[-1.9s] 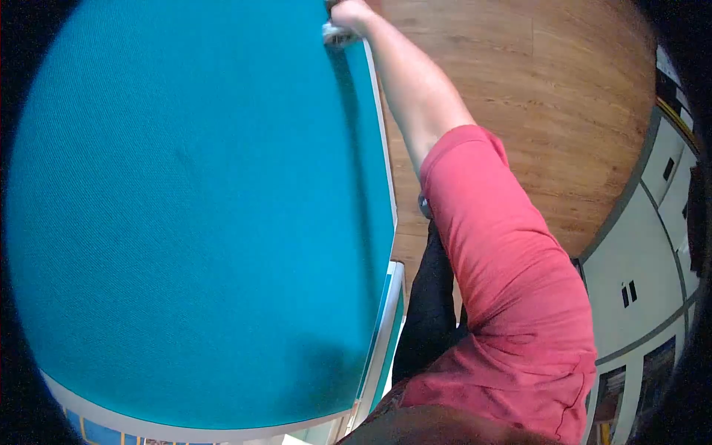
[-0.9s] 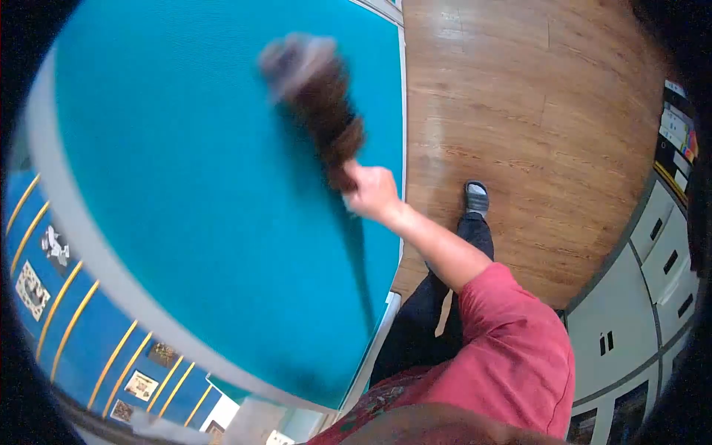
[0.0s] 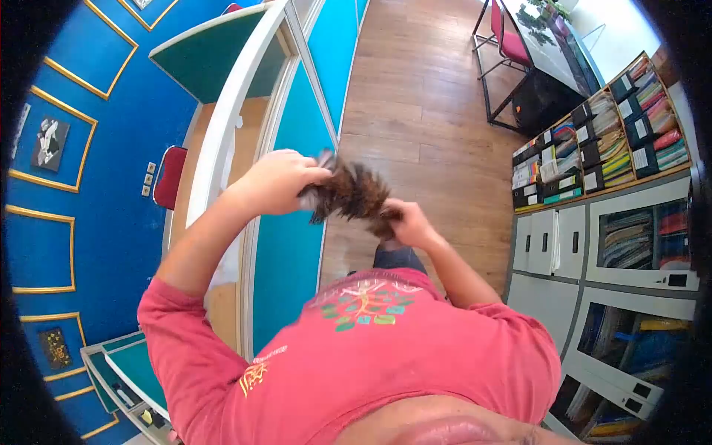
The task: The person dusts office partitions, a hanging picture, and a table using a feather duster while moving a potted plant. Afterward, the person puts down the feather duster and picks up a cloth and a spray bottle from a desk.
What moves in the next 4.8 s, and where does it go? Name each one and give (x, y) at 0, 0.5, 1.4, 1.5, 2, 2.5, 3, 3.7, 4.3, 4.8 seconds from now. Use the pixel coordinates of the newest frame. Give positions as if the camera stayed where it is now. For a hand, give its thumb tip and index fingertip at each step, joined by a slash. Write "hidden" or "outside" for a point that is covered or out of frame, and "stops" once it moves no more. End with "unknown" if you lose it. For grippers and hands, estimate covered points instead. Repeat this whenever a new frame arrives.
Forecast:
brown feather duster: (354, 194) (455, 110) (326, 32) (328, 37) (331, 59) (338, 100) (340, 106) (312, 33) (345, 105) (343, 65)
left hand: (305, 197)/(326, 171) (421, 87)/(433, 74) (311, 3)/outside (313, 7)/outside (359, 32)/(359, 26) (348, 64)/(346, 58) (346, 72)/(343, 66) (339, 34)/(335, 33) (347, 50)/(346, 51) (349, 48)/(349, 48)
right hand: (390, 223)/(377, 207) (474, 149)/(467, 138) (345, 47)/(341, 45) (332, 52)/(329, 52) (326, 72)/(321, 73) (330, 105)/(327, 107) (339, 114)/(335, 116) (335, 53)/(333, 54) (340, 106)/(339, 111) (343, 74)/(341, 73)

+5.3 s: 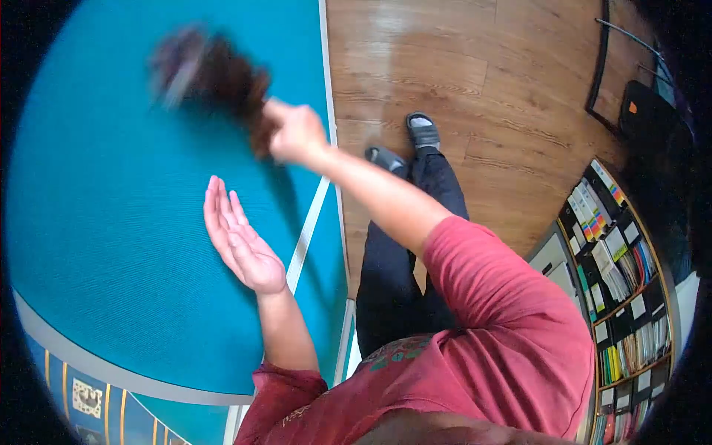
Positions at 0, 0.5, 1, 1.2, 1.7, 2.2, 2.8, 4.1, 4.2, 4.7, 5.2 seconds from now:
brown feather duster: (228, 83) (195, 22) (328, 42) outside hidden outside hidden hidden hidden outside hidden
left hand: (227, 229)/(206, 186) (201, 229)/(179, 182) (198, 63)/(188, 52) (194, 38)/(190, 33) (192, 16)/(189, 20) unknown
right hand: (271, 132)/(257, 113) (225, 88)/(210, 74) (312, 53)/(309, 60) outside unknown

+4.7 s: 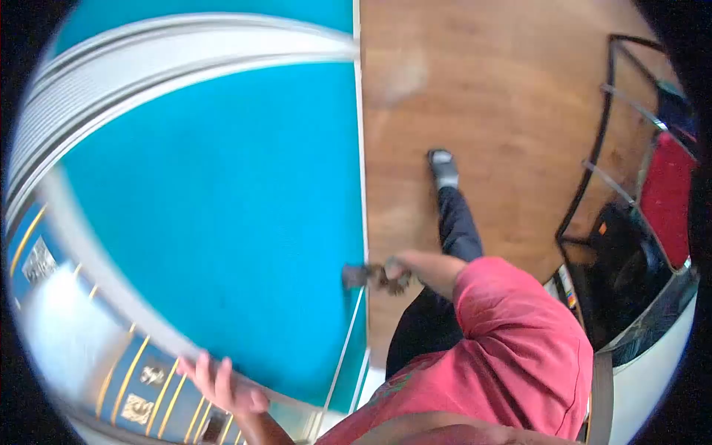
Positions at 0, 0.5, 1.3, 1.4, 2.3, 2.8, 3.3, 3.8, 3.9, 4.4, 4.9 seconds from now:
brown feather duster: (373, 276) (617, 269) outside outside (413, 444) (401, 440) (397, 432) (385, 430) (386, 430) (390, 430) (370, 431)
left hand: (252, 390)/(222, 362) (332, 440)/(322, 440) outside outside outside outside/(409, 444) (408, 434)/(406, 433) (395, 434)/(394, 433) (397, 435)/(396, 435) (399, 433)/(398, 433) (372, 435)/(370, 435)
right hand: (395, 282)/(386, 275) (590, 288)/(582, 285) outside/(402, 441) outside/(406, 441) (406, 441)/(407, 438) (390, 435)/(392, 433) (390, 431)/(390, 429) (371, 427)/(371, 423) (370, 426)/(372, 422) (376, 430)/(378, 428) (370, 429)/(368, 426)

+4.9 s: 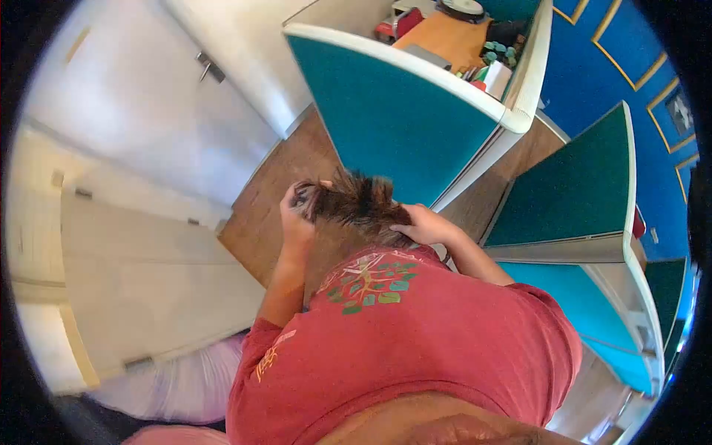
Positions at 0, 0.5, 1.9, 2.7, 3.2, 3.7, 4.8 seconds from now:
brown feather duster: (358, 204) (318, 113) (430, 120) (353, 60) (325, 113) (339, 101) (444, 134)
left hand: (312, 195)/(317, 183) (277, 95)/(280, 85) (283, 40)/(296, 31) (276, 41)/(304, 27) (273, 39)/(301, 29) (279, 44)/(300, 34) (347, 69)/(374, 68)
right hand: (393, 227)/(397, 214) (350, 140)/(349, 132) (406, 116)/(416, 119) (317, 82)/(331, 82) (309, 100)/(323, 106) (304, 93)/(318, 97) (403, 134)/(422, 141)

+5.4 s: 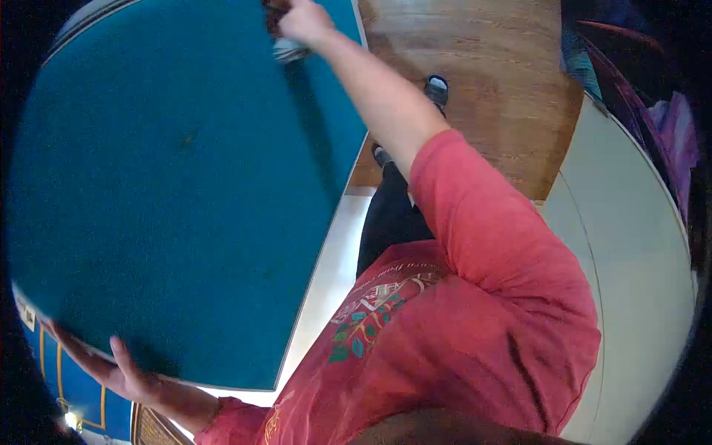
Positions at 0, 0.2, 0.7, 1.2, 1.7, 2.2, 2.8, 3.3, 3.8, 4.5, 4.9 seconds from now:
brown feather duster: (276, 13) (218, 11) (308, 86) (370, 40) outside (441, 62) hidden hidden hidden hidden hidden
left hand: (110, 337)/(52, 321) (94, 324)/(49, 316) (73, 262)/(43, 263) (80, 161)/(55, 174) (45, 166)/(37, 166) (69, 340)/(33, 303) unknown
right hand: (272, 26)/(264, 6) (279, 33)/(269, 15) (339, 123)/(336, 104) (361, 69)/(363, 72) (337, 6)/(337, 7) (446, 93)/(443, 87) unknown

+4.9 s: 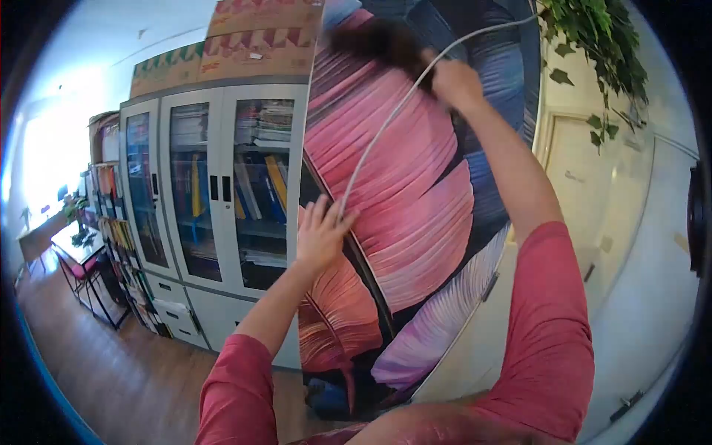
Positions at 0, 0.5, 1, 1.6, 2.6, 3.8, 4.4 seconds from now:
brown feather duster: (387, 47) (354, 93) (352, 177) (351, 259) (367, 257) (350, 335) (419, 363)
left hand: (339, 231)/(356, 214) (285, 196)/(288, 178) (317, 227)/(333, 211) (309, 236)/(306, 216) (312, 258)/(304, 211) (320, 295)/(348, 299) (329, 291)/(354, 294)
right hand: (446, 65)/(439, 51) (414, 129)/(400, 113) (398, 169)/(391, 158) (393, 296)/(389, 272) (352, 310)/(368, 297) (315, 351)/(331, 348) (398, 365)/(402, 363)

